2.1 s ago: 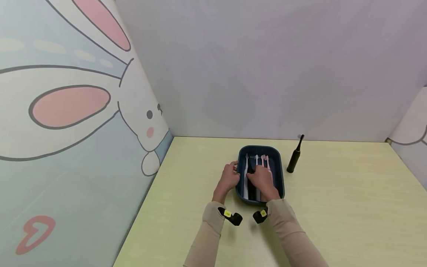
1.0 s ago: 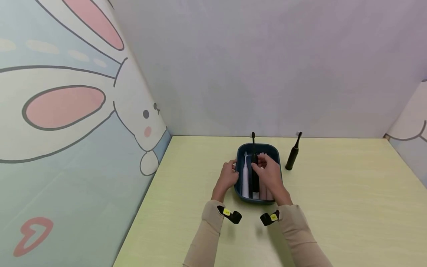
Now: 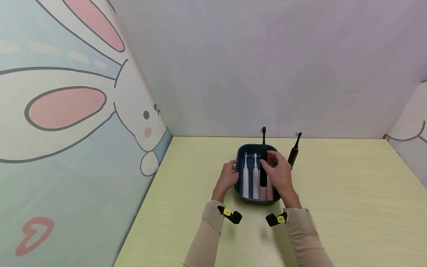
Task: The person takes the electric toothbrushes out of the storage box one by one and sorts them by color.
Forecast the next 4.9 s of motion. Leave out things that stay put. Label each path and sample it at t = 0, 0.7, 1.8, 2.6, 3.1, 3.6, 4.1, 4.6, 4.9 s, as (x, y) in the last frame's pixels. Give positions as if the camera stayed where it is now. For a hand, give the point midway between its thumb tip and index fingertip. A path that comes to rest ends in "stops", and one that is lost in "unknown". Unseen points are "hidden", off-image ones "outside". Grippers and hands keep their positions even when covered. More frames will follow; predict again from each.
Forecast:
black electric toothbrush: (264, 159) (275, 156) (303, 154) stops
right hand: (266, 158) (278, 156) (307, 154) (312, 155) (310, 155) (309, 155) (310, 155) (311, 156) (319, 156)

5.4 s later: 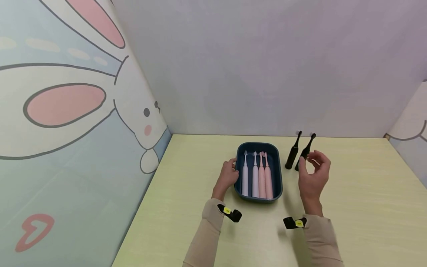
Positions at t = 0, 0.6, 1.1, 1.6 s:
right hand: (312, 155) (278, 157) (265, 160) (257, 162)

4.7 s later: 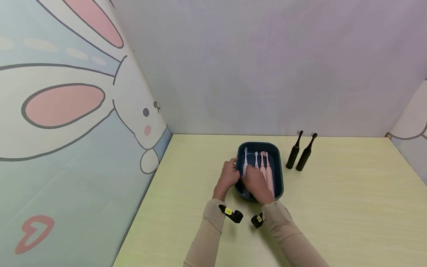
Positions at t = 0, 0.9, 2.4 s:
white electric toothbrush: (245, 171) (256, 169) (283, 155)
right hand: (246, 174) (257, 168) (287, 157)

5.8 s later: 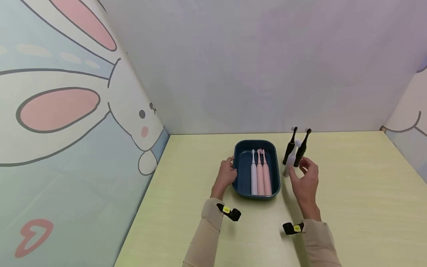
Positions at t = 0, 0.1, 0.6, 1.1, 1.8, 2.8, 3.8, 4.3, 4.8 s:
white electric toothbrush: (254, 174) (254, 174) (254, 174) (254, 174) (254, 174) (247, 172) (243, 172) (243, 172) (244, 169)
right hand: (300, 164) (300, 164) (286, 170) (269, 169) (255, 171) (248, 172) (244, 173) (244, 173) (246, 169)

